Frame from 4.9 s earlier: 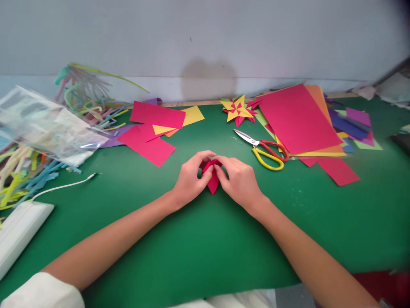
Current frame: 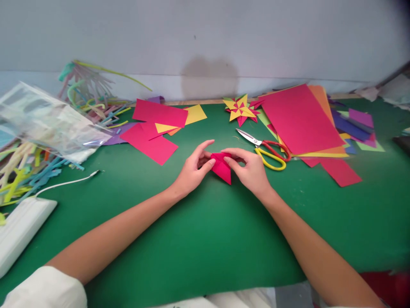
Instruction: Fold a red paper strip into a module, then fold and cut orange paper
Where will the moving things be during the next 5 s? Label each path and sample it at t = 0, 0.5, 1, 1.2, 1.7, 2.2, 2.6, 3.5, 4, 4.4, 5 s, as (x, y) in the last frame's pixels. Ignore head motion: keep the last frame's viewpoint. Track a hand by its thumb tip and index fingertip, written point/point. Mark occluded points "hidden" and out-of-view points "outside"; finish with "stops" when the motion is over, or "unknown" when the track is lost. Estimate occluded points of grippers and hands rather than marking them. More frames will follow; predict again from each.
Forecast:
folded red paper module: (221, 167) (219, 167) (220, 168) (219, 168) (220, 168) (220, 169) (219, 170) (219, 170) (220, 171) (220, 172) (216, 159)
left hand: (218, 161)/(215, 143) (216, 161)/(214, 147) (216, 162)/(214, 161) (215, 161)/(213, 160) (218, 163)/(216, 159) (217, 163)/(216, 160) (215, 159)/(214, 159) (217, 161)/(211, 165) (218, 163)/(215, 165) (219, 165)/(211, 167) (218, 161)/(214, 158)
right hand: (227, 158)/(221, 153) (224, 160)/(219, 153) (223, 160)/(217, 154) (223, 161)/(217, 152) (223, 161)/(218, 153) (220, 161)/(219, 156) (219, 162)/(221, 166) (220, 160)/(222, 166) (220, 159)/(221, 165) (220, 160)/(221, 166) (216, 170)/(214, 159)

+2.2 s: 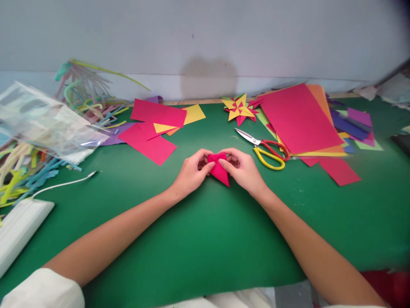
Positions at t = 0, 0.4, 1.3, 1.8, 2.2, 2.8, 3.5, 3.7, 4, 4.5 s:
folded red paper module: (219, 169) (218, 170) (218, 170) (219, 171) (219, 172) (215, 159) (219, 160) (218, 161) (214, 155) (221, 160)
left hand: (216, 163)/(215, 159) (214, 158)/(213, 159) (216, 161)/(210, 165) (217, 163)/(214, 165) (218, 164)/(210, 167) (217, 161)/(213, 158) (204, 152)/(207, 144) (217, 158)/(214, 154) (216, 158)/(207, 158) (210, 154)/(212, 160)
right hand: (219, 161)/(218, 156) (218, 161)/(220, 165) (219, 160)/(221, 166) (219, 159)/(220, 165) (219, 160)/(220, 165) (215, 169)/(213, 159) (221, 156)/(221, 154) (220, 157)/(219, 154) (216, 161)/(217, 155) (220, 156)/(221, 153)

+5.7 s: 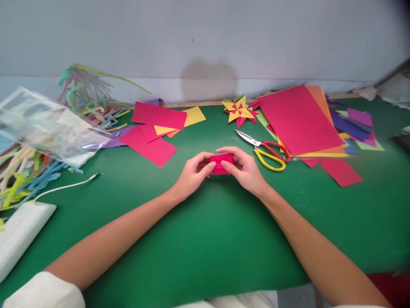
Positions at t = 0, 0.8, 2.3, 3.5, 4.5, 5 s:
right hand: (222, 163)/(217, 152) (218, 165)/(213, 154) (223, 160)/(220, 153) (218, 167)/(215, 157) (221, 159)/(226, 170) (221, 158)/(228, 169)

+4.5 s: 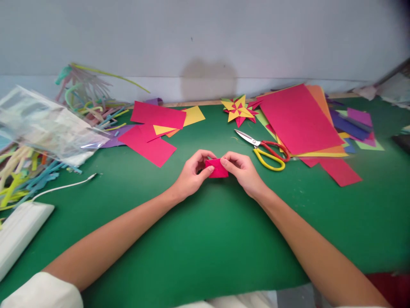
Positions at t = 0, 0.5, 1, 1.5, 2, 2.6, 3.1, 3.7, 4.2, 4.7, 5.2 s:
left hand: (217, 167)/(215, 160) (217, 165)/(217, 157) (217, 162)/(215, 157) (216, 163)/(212, 161) (218, 164)/(212, 163) (211, 157)/(209, 158) (211, 163)/(212, 162) (215, 162)/(213, 164) (215, 162)/(212, 168) (212, 164)/(217, 164) (216, 162)/(216, 159)
right hand: (220, 159)/(225, 170) (220, 158)/(228, 169) (220, 158)/(222, 165) (218, 161)/(220, 165) (218, 162)/(217, 158) (214, 165)/(214, 166) (230, 151)/(216, 157) (220, 160)/(219, 157) (218, 163)/(217, 160) (229, 151)/(217, 157) (222, 158)/(223, 152)

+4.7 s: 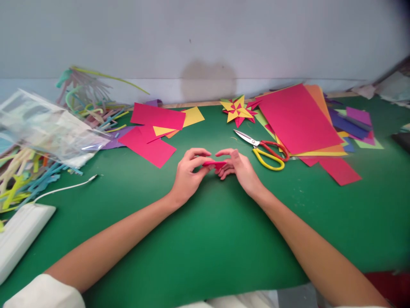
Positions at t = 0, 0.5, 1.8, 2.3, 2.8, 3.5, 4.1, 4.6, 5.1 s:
folded red paper module: (216, 164) (218, 165) (216, 166) (213, 164) (216, 161) (216, 155) (214, 163) (212, 165) (215, 167)
left hand: (212, 164)/(216, 164) (215, 162)/(215, 159) (215, 162)/(212, 165) (213, 161)/(210, 163) (217, 164)/(212, 152) (215, 162)/(211, 151) (217, 164)/(211, 161) (212, 160)/(212, 153) (212, 161)/(217, 157)
right hand: (229, 151)/(217, 157) (221, 159)/(222, 152) (217, 162)/(218, 165) (214, 166)/(211, 168) (219, 158)/(219, 154) (214, 165)/(215, 165) (217, 160)/(218, 166) (216, 161)/(217, 168) (217, 160)/(215, 167)

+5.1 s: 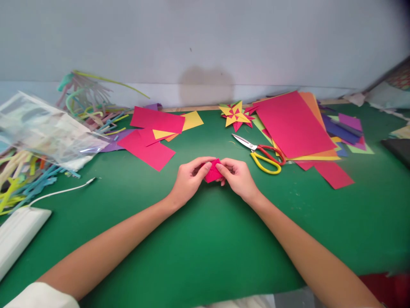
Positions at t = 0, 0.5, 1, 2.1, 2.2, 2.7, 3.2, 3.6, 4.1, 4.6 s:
folded red paper module: (213, 170) (213, 174) (213, 174) (209, 142) stops
large red paper sheet: (293, 126) (293, 126) (293, 126) (293, 126) (293, 126) (293, 126) (303, 116) (300, 115) (298, 116) (296, 111)
left hand: (211, 164)/(215, 161) (212, 167)/(212, 172) (213, 168)/(213, 173) (209, 156)/(198, 140) (208, 155)/(198, 139) (208, 159)/(209, 154) (211, 161)/(211, 155) (211, 161)/(211, 158) (212, 163)/(213, 161) (213, 163)/(214, 162)
right hand: (216, 164)/(213, 171) (214, 167)/(216, 175) (213, 168)/(215, 177) (231, 151)/(227, 160) (230, 153)/(227, 162) (298, 159)/(292, 161) (291, 154)/(288, 141) (284, 153)/(286, 140) (283, 153)/(286, 138) (297, 144)/(298, 129)

